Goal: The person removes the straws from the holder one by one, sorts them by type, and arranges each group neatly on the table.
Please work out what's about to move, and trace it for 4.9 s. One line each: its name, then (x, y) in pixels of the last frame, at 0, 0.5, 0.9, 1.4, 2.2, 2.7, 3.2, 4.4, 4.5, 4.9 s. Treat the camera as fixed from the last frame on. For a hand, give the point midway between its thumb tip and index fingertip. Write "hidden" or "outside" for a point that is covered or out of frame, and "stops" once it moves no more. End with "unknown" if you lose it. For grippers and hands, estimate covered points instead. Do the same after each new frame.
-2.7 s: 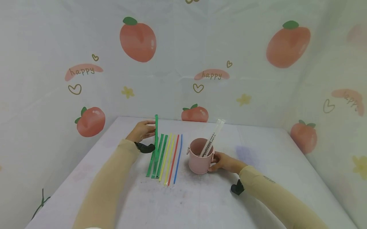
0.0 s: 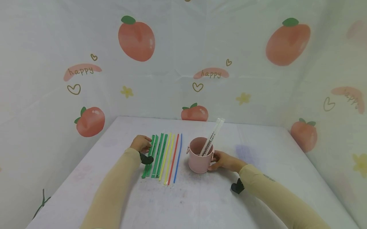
left hand: (149, 144) (148, 145) (148, 145) (148, 144) (154, 133) (178, 123) (199, 126) (210, 135) stops

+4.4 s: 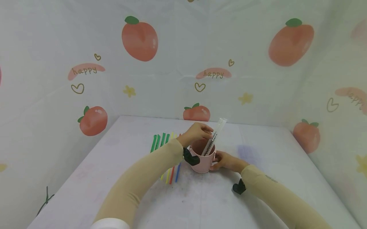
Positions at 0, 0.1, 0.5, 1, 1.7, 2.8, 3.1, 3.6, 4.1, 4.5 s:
white wrapped straw: (212, 137) (212, 137) (212, 136) (212, 137) (209, 135) (197, 126) (197, 127) (193, 122) (186, 119) (181, 121)
left hand: (212, 135) (212, 135) (211, 137) (211, 138) (210, 134) (197, 119) (196, 119) (190, 112) (182, 107) (177, 109)

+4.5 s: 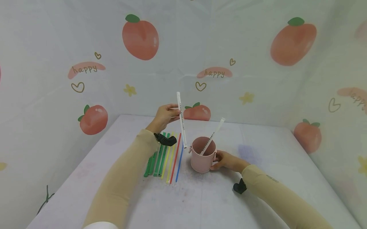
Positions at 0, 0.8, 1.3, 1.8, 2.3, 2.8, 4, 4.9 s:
white wrapped straw: (182, 120) (169, 130) (160, 138) (154, 145) (149, 151) (148, 154) stops
left hand: (178, 108) (167, 117) (158, 125) (153, 133) (147, 139) (146, 143) stops

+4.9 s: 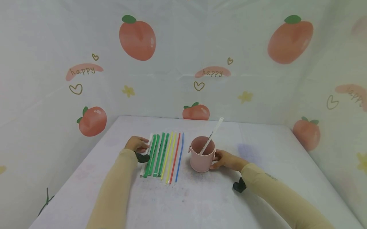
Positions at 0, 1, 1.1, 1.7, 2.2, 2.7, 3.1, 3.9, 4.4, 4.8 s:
left hand: (146, 145) (145, 145) (145, 145) (145, 145) (147, 136) (167, 120) (184, 115) (209, 128) (211, 131) (212, 134)

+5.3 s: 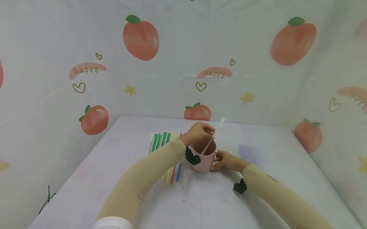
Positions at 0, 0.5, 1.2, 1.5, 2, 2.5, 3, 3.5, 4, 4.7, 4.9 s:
white wrapped straw: (213, 136) (212, 136) (204, 127) (199, 121) (188, 121) (178, 125) (167, 131) (157, 137) (149, 145) (145, 152) (144, 153)
left hand: (213, 136) (213, 134) (204, 118) (197, 109) (186, 107) (178, 113) (166, 119) (156, 126) (149, 134) (146, 141) (144, 143)

